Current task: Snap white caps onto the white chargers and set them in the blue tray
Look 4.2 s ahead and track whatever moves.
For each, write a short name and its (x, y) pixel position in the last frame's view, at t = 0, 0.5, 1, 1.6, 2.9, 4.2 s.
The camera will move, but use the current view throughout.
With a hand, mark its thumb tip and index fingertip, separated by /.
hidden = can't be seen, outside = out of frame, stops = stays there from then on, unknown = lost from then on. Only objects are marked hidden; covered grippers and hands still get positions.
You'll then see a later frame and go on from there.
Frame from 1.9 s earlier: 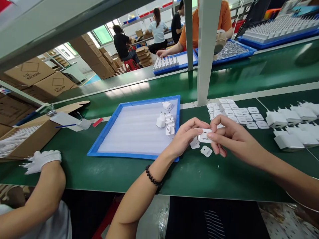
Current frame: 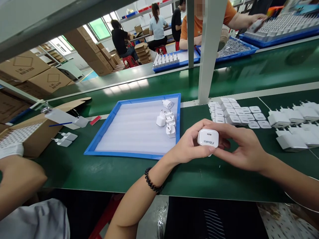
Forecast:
white charger: (207, 138) (204, 142) (201, 141) (205, 145) (208, 138) (214, 126)
white printed cap: (209, 138) (204, 141) (201, 139) (205, 142) (208, 136) (211, 125)
left hand: (221, 151)/(221, 135) (224, 153)/(214, 142) (214, 140)/(207, 141) (219, 147)/(214, 147) (221, 144)/(222, 132) (216, 136)/(213, 125)
right hand: (211, 145)/(204, 133) (209, 146)/(199, 139) (206, 145)/(197, 138) (208, 148)/(202, 142) (207, 147)/(203, 134) (212, 131)/(209, 120)

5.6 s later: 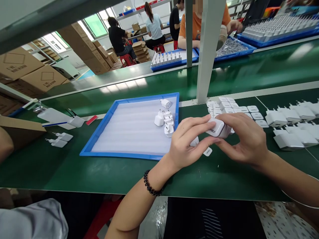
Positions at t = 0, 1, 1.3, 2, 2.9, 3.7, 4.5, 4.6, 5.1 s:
white charger: (219, 129) (214, 128) (212, 127) (212, 131) (216, 137) (225, 138) (217, 139) (216, 139) (217, 135)
white printed cap: (215, 127) (212, 128) (210, 126) (214, 132) (217, 139) (229, 141) (230, 143) (229, 142) (225, 139)
left hand: (219, 141)/(217, 126) (216, 137)/(218, 123) (213, 136)/(214, 122) (202, 123)/(198, 115) (216, 136)/(213, 120) (217, 142)/(213, 123) (226, 149)/(207, 124) (228, 152)/(207, 125) (222, 145)/(213, 120)
right hand: (213, 135)/(211, 121) (212, 134)/(206, 120) (211, 133)/(205, 120) (209, 139)/(206, 124) (215, 139)/(209, 129) (219, 143)/(217, 126) (215, 147)/(215, 130) (214, 147)/(214, 131) (212, 141)/(216, 126)

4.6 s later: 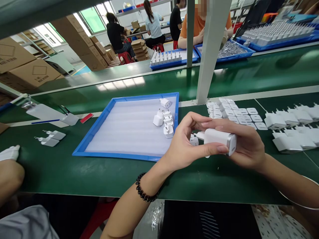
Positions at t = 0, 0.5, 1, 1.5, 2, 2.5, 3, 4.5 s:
white charger: (219, 141) (219, 137) (215, 137) (213, 140) (214, 146) (211, 150) (184, 110) (159, 136)
white printed cap: (232, 145) (229, 141) (218, 139) (214, 140) (217, 146) (213, 150) (188, 105) (158, 134)
white charger: (282, 141) (282, 141) (282, 141) (282, 141) (282, 141) (282, 141) (282, 141) (271, 142)
left hand: (233, 156)/(210, 126) (226, 147)/(217, 121) (216, 134)/(218, 122) (224, 138)/(223, 128) (227, 146)/(225, 133) (228, 161)/(222, 135) (191, 117)/(183, 110) (183, 135)/(191, 133)
right hand: (216, 149)/(219, 132) (214, 143)/(221, 127) (208, 142)/(206, 127) (208, 149)/(203, 136) (211, 156)/(203, 141) (211, 154)/(201, 146) (213, 123)/(212, 106) (269, 144)/(267, 141)

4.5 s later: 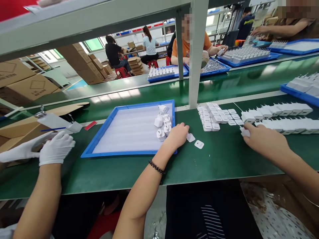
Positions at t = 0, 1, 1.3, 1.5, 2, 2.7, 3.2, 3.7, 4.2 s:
white charger: (245, 131) (194, 122) (195, 127) (191, 122) (187, 115) (191, 120) stops
white printed cap: hidden (202, 109) (204, 108) (204, 109) (200, 115) (197, 116) stops
left hand: (180, 133)/(187, 131) (189, 131)/(194, 113) (192, 132)/(193, 127) (191, 128)/(189, 121) (195, 119)/(188, 114) (197, 121)/(197, 116) (198, 123)/(197, 117) stops
right hand: (246, 134)/(245, 133) (201, 108)/(204, 111) (203, 106)/(207, 108) (203, 108)/(206, 110) (200, 112)/(203, 114) (199, 114)/(200, 115) (199, 115)/(200, 116) stops

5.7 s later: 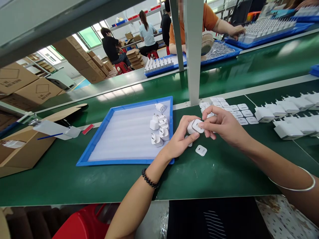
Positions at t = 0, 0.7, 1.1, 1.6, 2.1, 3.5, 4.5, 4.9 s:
white charger: (193, 128) (195, 129) (195, 129) (194, 127) (192, 133) (194, 133) (196, 132) (192, 135)
white printed cap: (198, 125) (199, 128) (198, 127) (197, 125) (193, 132) (196, 132) (198, 130) (193, 136)
left hand: (201, 134)/(201, 122) (202, 135)/(203, 124) (201, 134)/(202, 124) (195, 127)/(201, 124) (199, 140)/(197, 131) (196, 131)/(198, 131) (200, 139)/(200, 130) (208, 140)/(197, 134)
right hand: (195, 126)/(205, 121) (196, 127)/(205, 124) (196, 126)/(205, 124) (195, 128)/(203, 127) (205, 130)/(200, 127) (208, 121)/(203, 121) (208, 119)/(205, 119) (207, 117)/(203, 119)

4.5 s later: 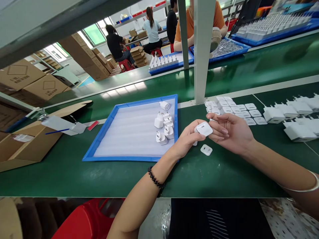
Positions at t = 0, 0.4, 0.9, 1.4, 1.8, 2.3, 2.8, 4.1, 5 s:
white charger: (203, 130) (199, 133) (155, 125) (158, 126) (160, 127) stops
white printed cap: (204, 129) (200, 134) (181, 130) (168, 127) (160, 125) stops
white charger: (293, 131) (293, 131) (293, 131) (293, 131) (293, 131) (280, 134) (183, 116) (198, 122) (199, 129)
white printed cap: hidden hidden hidden hidden hidden hidden hidden (215, 121) (209, 125)
left hand: (207, 138)/(206, 129) (216, 139)/(204, 132) (154, 124)/(151, 119) (160, 116)/(160, 120) (191, 126)/(193, 127) (205, 134)/(208, 126) (193, 117)/(188, 113) (208, 128)/(197, 121) (203, 126)/(205, 122)
right hand: (215, 117)/(212, 117) (214, 116)/(210, 118) (212, 111)/(210, 114) (213, 110)/(211, 114) (219, 122)/(224, 119) (272, 135)/(283, 134) (206, 139)/(204, 131) (214, 119)/(215, 122) (212, 124)/(205, 122)

